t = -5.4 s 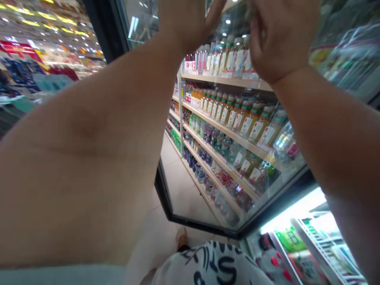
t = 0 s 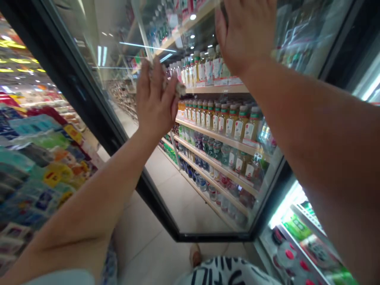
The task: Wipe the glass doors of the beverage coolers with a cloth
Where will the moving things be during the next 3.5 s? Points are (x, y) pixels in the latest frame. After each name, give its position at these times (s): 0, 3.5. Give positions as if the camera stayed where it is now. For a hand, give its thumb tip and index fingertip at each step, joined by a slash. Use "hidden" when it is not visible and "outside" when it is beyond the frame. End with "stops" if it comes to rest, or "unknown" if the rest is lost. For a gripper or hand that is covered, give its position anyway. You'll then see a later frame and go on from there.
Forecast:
small crumpled grayish cloth: (163, 77) (220, 6)
left hand: (170, 96)/(174, 63) (207, 7)/outside

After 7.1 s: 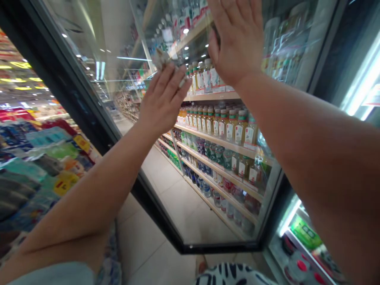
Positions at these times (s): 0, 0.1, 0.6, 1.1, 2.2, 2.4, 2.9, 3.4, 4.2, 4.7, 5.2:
small crumpled grayish cloth: (164, 63) (132, 23) (129, 12) (150, 18) hidden hidden (118, 22) (136, 74) (140, 105) (142, 80) (121, 33)
left hand: (172, 89)/(178, 67) (161, 67)/(163, 40) (163, 37)/(156, 1) (167, 51)/(171, 15) unknown

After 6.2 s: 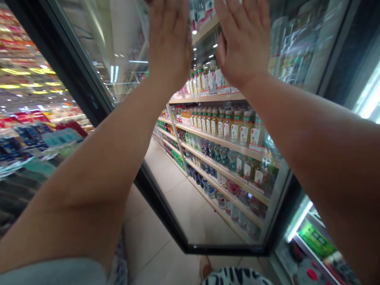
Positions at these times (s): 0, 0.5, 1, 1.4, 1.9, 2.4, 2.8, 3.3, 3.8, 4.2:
small crumpled grayish cloth: (152, 4) (142, 12) (132, 21) (123, 30) (127, 56) (140, 68) (129, 61) (142, 82) (191, 101) (198, 63)
left hand: (182, 29)/outside (201, 11)/outside (165, 6)/outside (153, 54)/(149, 17) (147, 75)/(140, 43) (165, 91)/(163, 64) (151, 89)/(149, 60) (169, 108)/(171, 85) (183, 120)/(193, 105) (199, 97)/(215, 81)
right hand: (225, 47)/outside (222, 38)/outside (223, 42)/outside (221, 42)/outside (226, 39)/outside (220, 42)/(213, 1) (223, 44)/outside (227, 46)/outside (223, 46)/(213, 3) (226, 46)/(214, 1)

